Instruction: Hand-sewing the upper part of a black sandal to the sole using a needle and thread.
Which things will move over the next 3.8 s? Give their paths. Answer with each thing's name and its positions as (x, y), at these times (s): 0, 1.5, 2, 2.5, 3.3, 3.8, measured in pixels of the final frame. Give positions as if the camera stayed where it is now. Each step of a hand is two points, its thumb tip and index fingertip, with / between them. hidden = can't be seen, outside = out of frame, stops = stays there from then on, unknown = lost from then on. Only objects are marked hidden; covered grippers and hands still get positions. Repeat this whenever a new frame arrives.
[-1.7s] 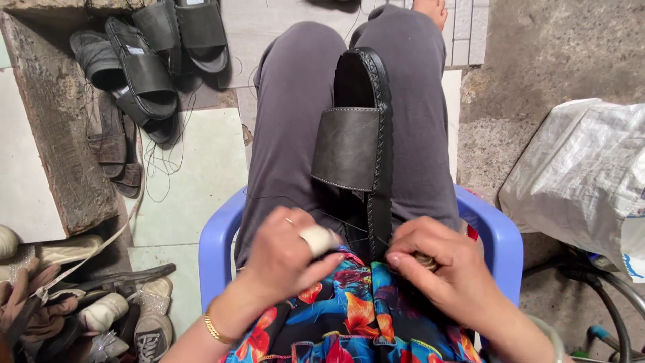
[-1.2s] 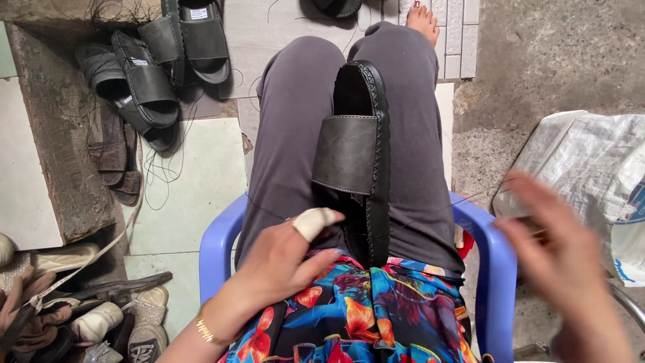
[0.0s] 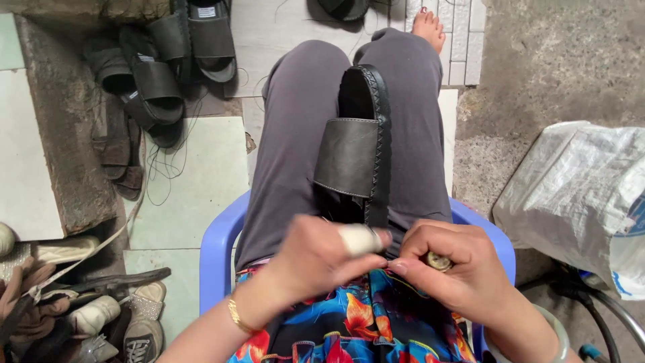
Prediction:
black slide sandal: (357, 161) (357, 161) (360, 177) (364, 193) (354, 158) (353, 161)
black thread: (391, 256) hidden hidden hidden (265, 213) (291, 214)

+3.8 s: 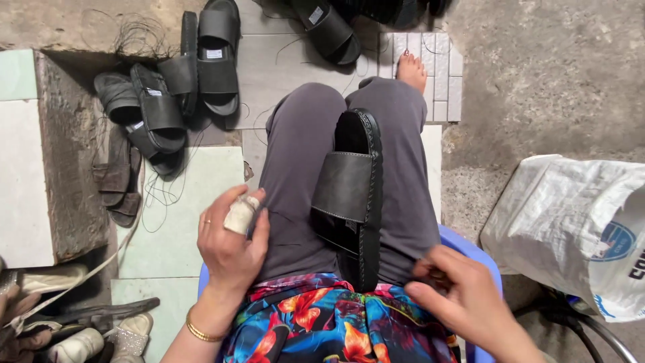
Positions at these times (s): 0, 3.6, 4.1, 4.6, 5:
black thread: (294, 245) hidden hidden (240, 218) (249, 224)
right hand: (407, 285)/(417, 280) (358, 153)/(373, 110) (362, 161)/(373, 123) (365, 157)/(374, 114) (425, 230)/(400, 193)

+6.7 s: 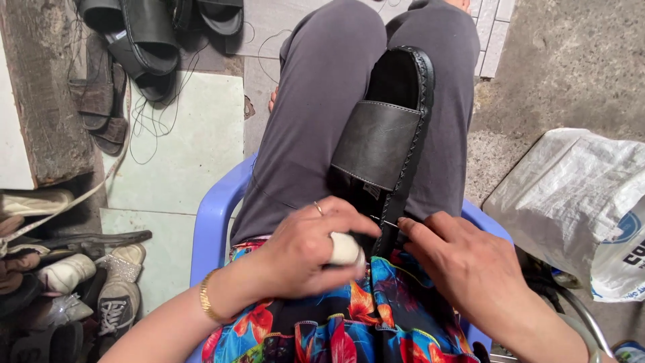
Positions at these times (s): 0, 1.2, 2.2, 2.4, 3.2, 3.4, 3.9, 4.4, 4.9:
black slide sandal: (384, 151) (370, 153) (377, 148) stops
brass-collared sewing awl: (405, 229) hidden hidden (482, 248) (434, 235) (434, 234) (435, 231) (435, 229) (445, 214)
black thread: (371, 219) hidden (292, 193) (289, 196) (358, 205) (353, 197) (441, 207) (294, 132) (323, 169)
left hand: (367, 264)/(376, 233) (357, 217)/(349, 208) (373, 250)/(375, 203) (379, 226)/(398, 199) (355, 220)/(348, 216) (402, 275)/(400, 272) (314, 260)/(330, 267) (269, 29)/(295, 54) (365, 233)/(360, 235)
right hand: (412, 248)/(404, 220) (403, 239)/(385, 207) (425, 246)/(391, 204) (484, 267)/(428, 217) (405, 234)/(403, 241) (411, 250)/(377, 233) (529, 203)/(529, 185) (408, 216)/(440, 233) (438, 228)/(435, 208)

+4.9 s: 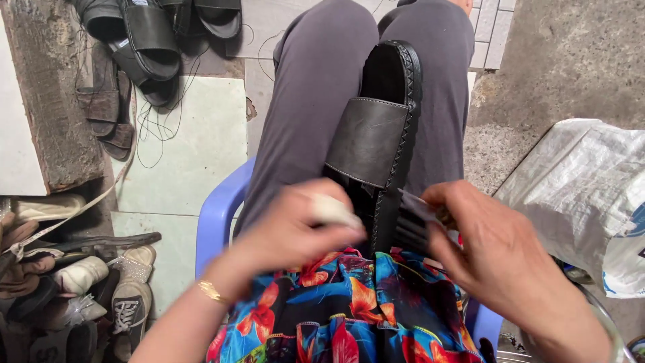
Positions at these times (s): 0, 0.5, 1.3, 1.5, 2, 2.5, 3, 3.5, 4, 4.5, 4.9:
brass-collared sewing awl: (439, 214) (404, 221) (433, 232) (435, 232) (404, 217) (398, 218) (404, 215) (484, 248) (461, 238) (414, 253) (423, 239)
black thread: (314, 171) (345, 209) (269, 181) (269, 182) (267, 183) (350, 213) (276, 196) (405, 218) (331, 187) (312, 172) (369, 216)
left hand: (358, 235)/(354, 237) (347, 232)/(341, 180) (375, 247)/(371, 184) (375, 248)/(372, 187) (376, 246)/(371, 186) (355, 256)/(352, 258) (366, 219)/(360, 202) (374, 212)/(391, 196) (286, 168)/(271, 152) (407, 319)/(417, 299) (321, 271)/(296, 276)
right hand: (432, 229)/(430, 208) (427, 258)/(399, 210) (430, 253)/(396, 208) (438, 257)/(399, 210) (411, 240)/(393, 207) (409, 238)/(395, 197) (402, 227)/(388, 199) (497, 266)/(429, 218) (428, 247)/(445, 252) (414, 255)/(371, 244) (582, 189)/(597, 172)

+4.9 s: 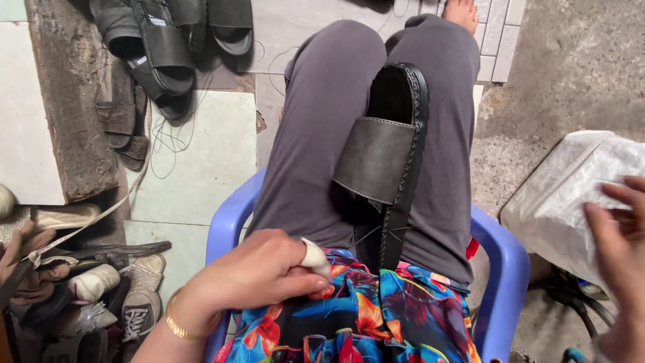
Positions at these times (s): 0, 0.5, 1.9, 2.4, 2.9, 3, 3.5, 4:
brass-collared sewing awl: (427, 256) (436, 243) (434, 235) (406, 228) (420, 230) (448, 243) (452, 281) (432, 234)
black thread: (375, 231) (325, 183) (285, 186) (286, 194) (371, 226) (370, 222) (369, 215) (370, 217)
left hand: (327, 286)/(303, 290) (250, 98)/(281, 105) (385, 257)/(356, 210) (370, 263)/(368, 229) (363, 232)/(358, 209) (374, 246)/(363, 205) (341, 209)/(333, 213) (359, 225)/(336, 231)
right hand: (589, 206)/(604, 189) (405, 230)/(428, 252) (434, 257)/(400, 217) (407, 243)/(424, 243) (415, 252)/(399, 217) (439, 264)/(398, 211) (460, 294)/(440, 283) (405, 225)/(402, 237)

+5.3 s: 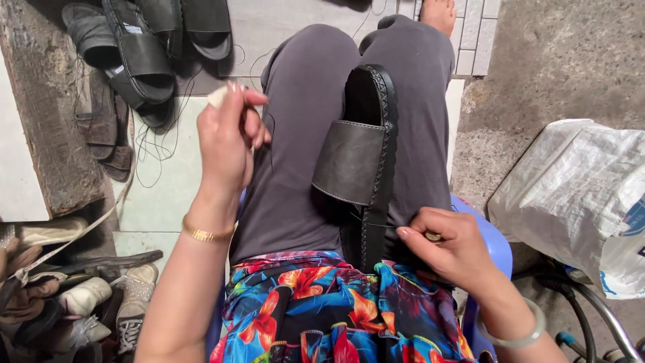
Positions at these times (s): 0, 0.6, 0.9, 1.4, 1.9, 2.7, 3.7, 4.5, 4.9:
brass-collared sewing awl: (432, 236) (403, 232) (399, 229) (387, 221) (405, 231) hidden hidden (433, 230) (437, 238)
black thread: (302, 182) (303, 201) (263, 195) (268, 190) (274, 201) (413, 229) (282, 188) (301, 193) (316, 205)
left hand: (234, 85)/(265, 98) (166, 174)/(149, 164) (355, 266)/(340, 210) (369, 256)/(353, 206) (343, 246)/(349, 242) (360, 219)/(370, 179) (355, 302)/(369, 291) (213, 125)/(249, 118) (289, 151)/(298, 149)
right hand: (400, 229)/(416, 244) (412, 255)/(387, 213) (413, 267)/(387, 216) (394, 242)/(392, 221) (391, 241)/(393, 198) (497, 266)/(449, 221) (389, 282)/(363, 241) (400, 225)/(414, 231) (402, 227)/(419, 244)

